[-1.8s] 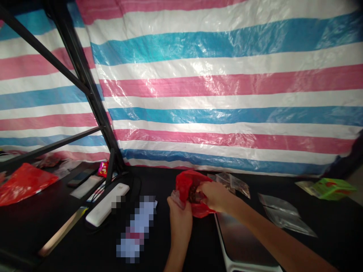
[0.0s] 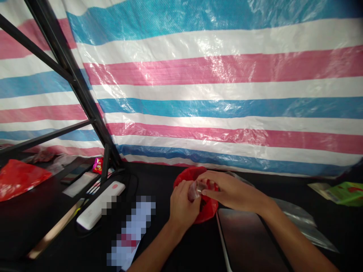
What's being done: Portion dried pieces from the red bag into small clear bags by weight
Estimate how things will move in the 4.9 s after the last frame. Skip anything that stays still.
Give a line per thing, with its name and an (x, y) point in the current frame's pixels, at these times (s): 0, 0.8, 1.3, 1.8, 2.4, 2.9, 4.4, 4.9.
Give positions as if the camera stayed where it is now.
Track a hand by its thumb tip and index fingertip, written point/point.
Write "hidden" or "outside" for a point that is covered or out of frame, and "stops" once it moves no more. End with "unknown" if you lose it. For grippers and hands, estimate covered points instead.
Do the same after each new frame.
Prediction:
small clear plastic scoop cup: (201, 186) (200, 191) (199, 190) (208, 195) (203, 194) (203, 183) (201, 192) (202, 195)
small clear zip bag: (193, 192) (196, 196) (182, 185) (199, 214) (193, 201) (188, 187) (190, 196) (182, 188)
left hand: (197, 193)/(198, 185) (204, 196)/(203, 190) (188, 178)/(188, 181) (202, 228)/(204, 206) (194, 204)/(195, 202) (194, 187)/(192, 180) (188, 194)/(187, 190) (189, 182)/(185, 184)
right hand: (202, 190)/(199, 189) (204, 193)/(194, 190) (207, 191)/(195, 187) (213, 197)/(205, 194) (208, 199)/(200, 196) (209, 186)/(202, 184) (205, 193)/(201, 191) (208, 196)/(199, 194)

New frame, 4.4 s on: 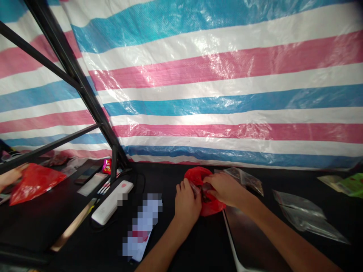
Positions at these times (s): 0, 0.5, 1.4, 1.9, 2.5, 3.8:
small clear plastic scoop cup: (206, 187) (207, 190) (207, 175) (203, 181) (205, 168) (205, 189)
small clear zip bag: (195, 191) (187, 184) (192, 183) (198, 187) (190, 183) (186, 186)
left hand: (194, 190)/(192, 186) (193, 178)/(190, 180) (195, 181)/(196, 178) (203, 185)/(200, 179) (197, 180)/(192, 174) (195, 183)/(189, 180)
right hand: (210, 188)/(206, 187) (213, 191)/(205, 189) (212, 177)/(206, 175) (208, 182)/(199, 183) (210, 171)/(202, 164) (208, 192)/(208, 191)

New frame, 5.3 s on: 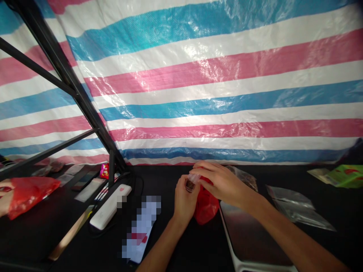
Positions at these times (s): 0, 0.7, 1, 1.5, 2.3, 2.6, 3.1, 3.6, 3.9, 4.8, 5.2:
small clear plastic scoop cup: (195, 178) (206, 189) (209, 189) (212, 190) (201, 187) (203, 185) (202, 179) (192, 177) (200, 169) (201, 186) (203, 189)
small clear zip bag: (190, 186) (191, 194) (189, 190) (181, 184) (184, 186) (184, 185) (181, 183) (189, 185) (186, 184) (183, 183) (182, 182)
left hand: (200, 181)/(195, 181) (199, 189)/(188, 191) (195, 190)/(190, 189) (189, 183)/(181, 179) (190, 185)/(186, 181) (192, 185)/(189, 182) (188, 177)/(185, 177) (197, 181)/(192, 175) (193, 177)/(188, 175) (191, 185)/(184, 174) (191, 186)/(184, 173)
right hand: (201, 178)/(189, 174) (206, 192)/(205, 194) (209, 192)/(210, 191) (212, 194)/(213, 195) (205, 190)/(200, 188) (207, 188)/(203, 186) (207, 182)/(203, 180) (199, 178)/(185, 173) (203, 174)/(195, 166) (202, 191)/(200, 186) (207, 192)/(200, 189)

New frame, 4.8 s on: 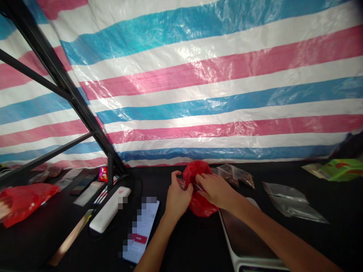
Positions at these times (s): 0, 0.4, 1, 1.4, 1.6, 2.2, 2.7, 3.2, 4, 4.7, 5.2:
small clear zip bag: (181, 184) (180, 183) (179, 181) (180, 182) (180, 183) (194, 184) (251, 225) (250, 224) (250, 224) (219, 193) (200, 184)
left hand: (189, 185)/(182, 174) (189, 186)/(182, 174) (188, 181)/(181, 170) (188, 177)/(180, 170) (188, 178)/(180, 168) (201, 194)/(187, 174) (202, 197)/(204, 186) (204, 191)/(204, 185) (202, 195)/(209, 197) (217, 195)/(213, 189) (177, 182)/(183, 182)
right hand: (200, 190)/(198, 186) (205, 192)/(198, 189) (205, 183)/(201, 183) (206, 187)/(199, 185) (200, 180)/(190, 174) (207, 177)/(206, 181) (239, 199)/(241, 203) (244, 186)/(235, 186) (232, 196)/(233, 201) (216, 201)/(213, 176) (200, 187)/(192, 175)

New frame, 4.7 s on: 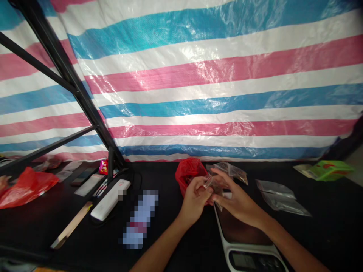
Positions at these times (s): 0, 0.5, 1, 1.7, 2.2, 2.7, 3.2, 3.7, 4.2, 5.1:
small clear zip bag: (214, 187) (197, 179) (194, 180) (208, 178) (238, 211) (238, 211) (238, 211) (224, 188) (208, 191) (207, 189)
left hand: (213, 188)/(209, 183) (175, 176)/(181, 176) (173, 177)/(177, 177) (182, 176)/(186, 178) (193, 183)/(196, 185) (196, 186)/(200, 187) (195, 185)/(199, 185) (207, 193)/(205, 183) (203, 187)/(210, 184) (200, 183)/(202, 182)
right hand: (212, 193)/(209, 171) (197, 181)/(189, 171) (194, 181)/(185, 172) (205, 181)/(200, 170) (229, 179)/(226, 180) (222, 187)/(220, 191) (229, 193)/(220, 197) (227, 181)/(232, 188) (213, 183)/(210, 174) (211, 181)/(210, 186)

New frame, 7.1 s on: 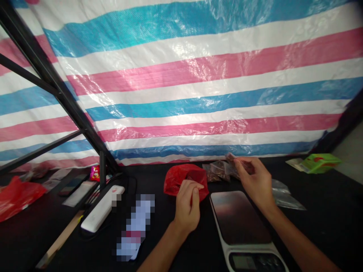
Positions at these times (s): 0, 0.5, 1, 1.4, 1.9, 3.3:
small clear plastic scoop cup: hidden (190, 182) (190, 182) (190, 182) (190, 182) (196, 168)
small clear zip bag: (279, 188) (264, 174) (255, 166) (200, 196) (162, 182) (180, 181)
left hand: (196, 190)/(205, 191) (202, 203)/(205, 211) (208, 203)/(210, 212) (210, 197)/(210, 192) (173, 176)/(176, 174) (185, 188)/(185, 180)
right hand: (235, 162)/(235, 161) (239, 170)/(236, 171) (252, 169)/(250, 164) (210, 196)/(200, 185) (206, 184)/(200, 182) (198, 169)/(193, 162)

